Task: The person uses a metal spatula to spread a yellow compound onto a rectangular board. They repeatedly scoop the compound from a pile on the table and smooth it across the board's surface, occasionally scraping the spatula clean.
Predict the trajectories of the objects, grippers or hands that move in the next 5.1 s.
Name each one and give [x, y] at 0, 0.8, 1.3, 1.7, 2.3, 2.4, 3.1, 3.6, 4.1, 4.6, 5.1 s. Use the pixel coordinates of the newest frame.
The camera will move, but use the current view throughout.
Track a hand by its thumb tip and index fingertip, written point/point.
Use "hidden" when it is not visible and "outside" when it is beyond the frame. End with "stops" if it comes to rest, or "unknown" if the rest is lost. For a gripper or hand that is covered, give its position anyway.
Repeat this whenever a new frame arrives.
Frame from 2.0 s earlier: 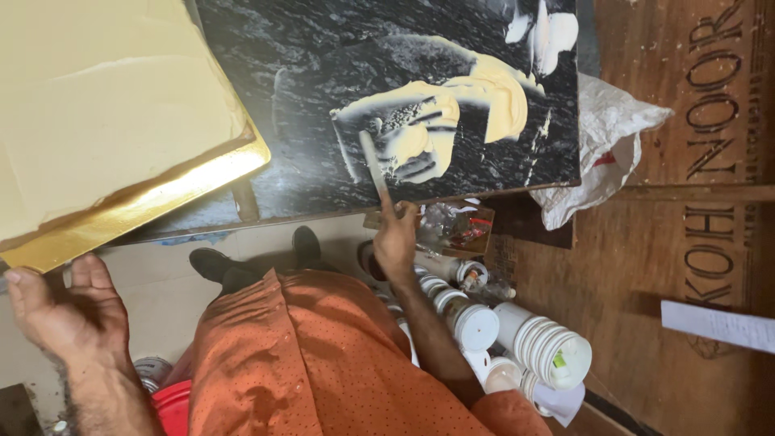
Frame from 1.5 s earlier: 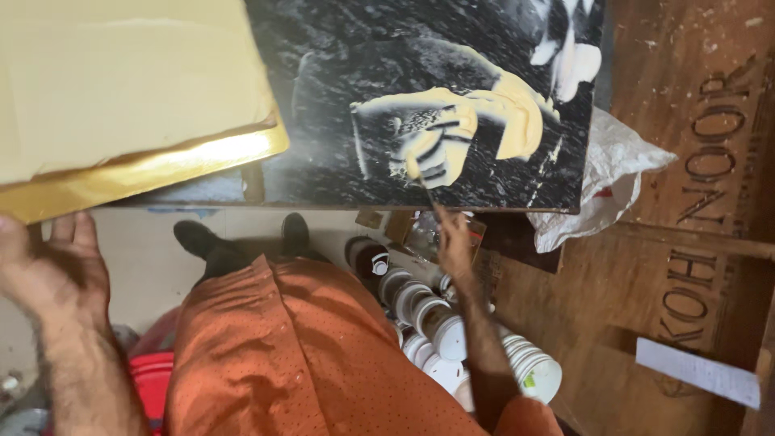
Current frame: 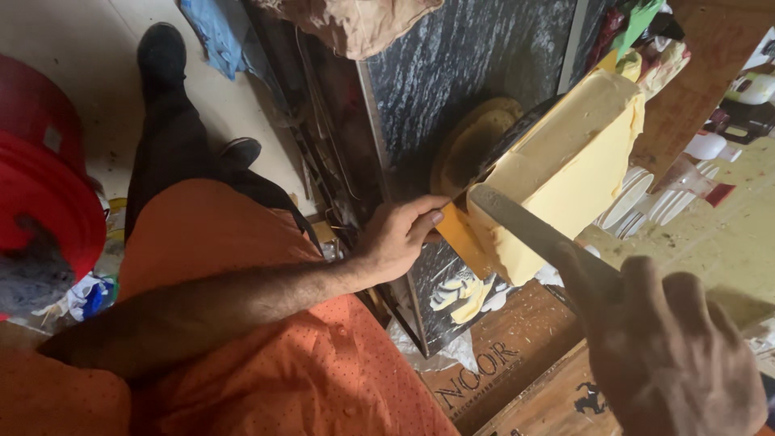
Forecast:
yellow frosted cake on gold board: [559, 173] [557, 170] [562, 171] [565, 191] [485, 142] [484, 116] [474, 137] [448, 116] [454, 117] [483, 152] [531, 181]
metal spatula with blue handle: [575, 259] [606, 240] [570, 250] [555, 305] [452, 320] [451, 320] [456, 303] [461, 328] [451, 316] [431, 325] [590, 366]
left hand: [438, 216]/[452, 205] [448, 201]/[463, 190] [458, 169]/[471, 161] [449, 147]/[458, 130] [419, 202]/[412, 163] [406, 199]/[385, 151] [401, 163]/[411, 129] [375, 132]/[380, 111] [388, 124]/[395, 105] [436, 149]/[449, 109] [430, 172]/[438, 127]
right hand: [601, 291]/[581, 249] [624, 285]/[589, 234] [620, 301]/[615, 284] [602, 350]/[556, 307] [446, 332]/[455, 322] [441, 328]/[449, 321] [452, 315]/[457, 305] [458, 333]/[463, 326] [444, 323]/[455, 312] [438, 330]/[437, 314] [598, 374]/[595, 343]

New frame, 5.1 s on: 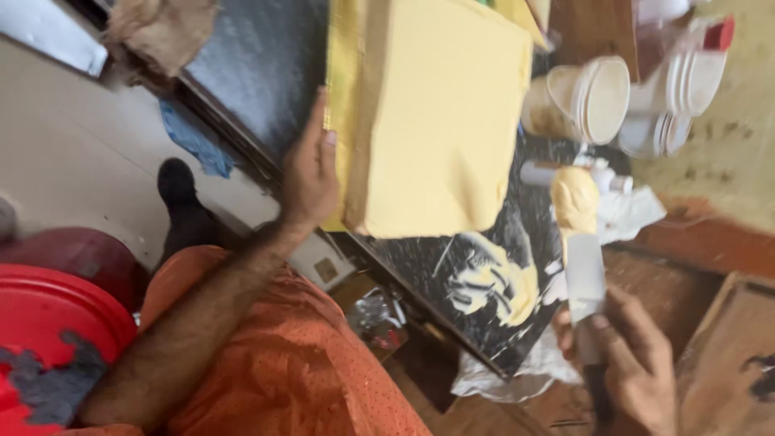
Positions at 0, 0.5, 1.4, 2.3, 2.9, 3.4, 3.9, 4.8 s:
yellow frosted cake on gold board: [434, 115] [407, 82] [408, 77] [404, 105] [406, 93] [390, 83] [409, 73] [407, 82]
metal spatula with blue handle: [587, 309] [457, 67] outside [469, 333] [489, 352] [505, 318] [459, 276] [442, 291]
left hand: [327, 130]/[317, 87] [348, 113]/[335, 58] [354, 112]/[347, 57] [312, 104]/[313, 68] [307, 106]/[312, 76] [290, 108]/[293, 87] [322, 115]/[309, 77] [316, 96]/[312, 59]
right hand: [597, 316]/[588, 281] [471, 99]/[449, 58] [438, 12]/outside [470, 333]/[475, 325] [477, 351]/[495, 348] [504, 321]/[518, 317] [455, 284]/[469, 273] [433, 294]/[444, 288]

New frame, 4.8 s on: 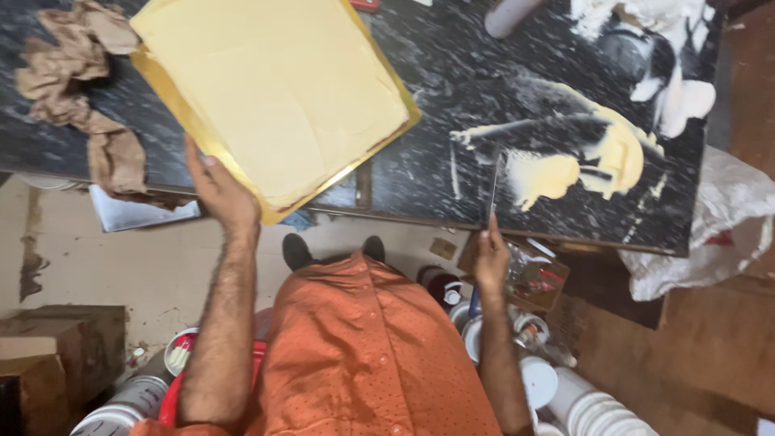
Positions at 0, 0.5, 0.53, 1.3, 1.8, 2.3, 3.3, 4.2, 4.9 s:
yellow frosted cake on gold board: [276, 85] [289, 92] [290, 92] [310, 103] [271, 76] [242, 72] [272, 74] [332, 65] [292, 102]
metal spatula with blue handle: [490, 224] [582, 227] [592, 225] [554, 242] [316, 116] [235, 115] [251, 165] [359, 183] [598, 215]
right hand: [482, 233]/[492, 220] [576, 243]/[583, 223] [584, 243]/[590, 224] [559, 264]/[552, 241] [349, 122]/[311, 103] [235, 118]/[234, 108] [254, 160]/[242, 154] [397, 216]/[368, 184] [581, 250]/[598, 214]

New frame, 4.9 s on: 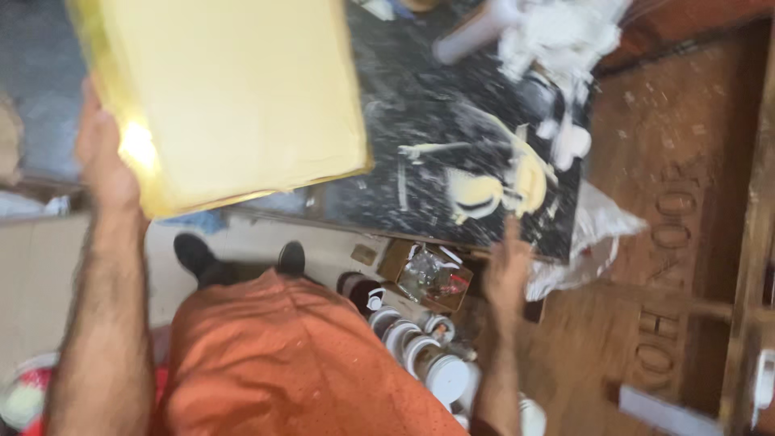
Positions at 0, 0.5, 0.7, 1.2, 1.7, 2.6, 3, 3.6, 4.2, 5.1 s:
yellow frosted cake on gold board: [230, 85] [241, 69] [229, 66] [245, 67] [253, 68] [249, 75] [264, 84] [247, 86] [247, 109] [309, 68]
metal spatula with blue handle: [511, 224] [547, 231] [530, 229] [491, 221] [486, 227] [423, 231] [463, 223] [421, 254] [495, 249] [369, 80]
left hand: [113, 110]/[106, 73] [163, 115]/[164, 84] [133, 125]/[165, 104] [155, 185]/[182, 133] [170, 182]/[190, 135] [154, 171]/[173, 137] [148, 166]/[172, 134] [149, 161]/[182, 142] [231, 158]/[218, 136] [113, 92]/[189, 55]
right hand: [497, 254]/[511, 223] [534, 247]/[541, 232] [527, 239]/[531, 223] [483, 239]/[486, 222] [468, 246]/[473, 221] [435, 240]/[428, 231] [443, 242]/[464, 221] [426, 261]/[422, 257] [495, 267]/[495, 250] [407, 102]/[381, 56]

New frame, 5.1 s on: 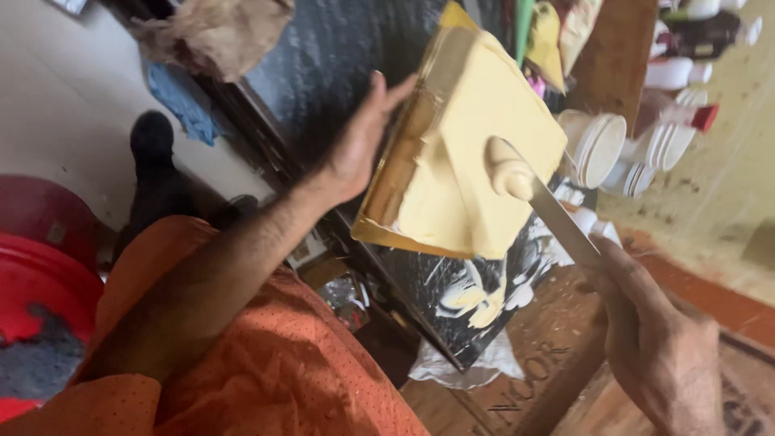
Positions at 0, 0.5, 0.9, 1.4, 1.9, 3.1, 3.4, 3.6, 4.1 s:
yellow frosted cake on gold board: [470, 148] [480, 140] [482, 139] [482, 134] [478, 125] [450, 182] [450, 193] stops
metal spatula with blue handle: [581, 248] [543, 92] [509, 178] [526, 123] [492, 222] [488, 346] [472, 334] [477, 350] [486, 342]
left hand: [368, 87]/[412, 82] [365, 65]/[437, 81] [372, 63]/[443, 81] [372, 60]/[439, 77] [372, 56]/[436, 75] [382, 239]/[390, 206] [418, 296]/[424, 263] [442, 337]/[441, 293] [404, 306]/[433, 279]
right hand: [606, 290]/[606, 246] [591, 122]/[537, 86] [538, 201]/[534, 171] [541, 145]/[514, 106] [507, 241]/[459, 196] [477, 349]/[488, 341] [469, 345]/[477, 335] [472, 345]/[476, 346] [476, 356]/[487, 341]

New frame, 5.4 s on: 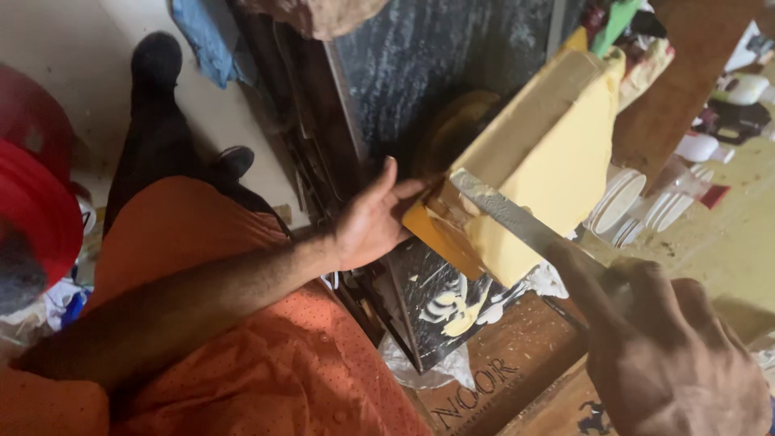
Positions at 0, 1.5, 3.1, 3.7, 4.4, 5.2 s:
yellow frosted cake on gold board: [533, 167] [534, 160] [447, 105] [440, 87] [422, 56] [449, 90]
metal spatula with blue handle: [557, 248] [551, 257] [452, 344] [439, 319] [399, 318] [446, 315]
left hand: [382, 164]/[437, 183] [417, 103]/[470, 135] [353, 203]/[369, 153] [351, 197]/[361, 145] [336, 180]/[342, 125] [354, 193]/[370, 148]
right hand: [603, 307]/[557, 247] [583, 281]/[552, 245] [433, 353]/[444, 346] [430, 321]/[424, 316] [396, 340]/[403, 322] [401, 288]/[429, 289]

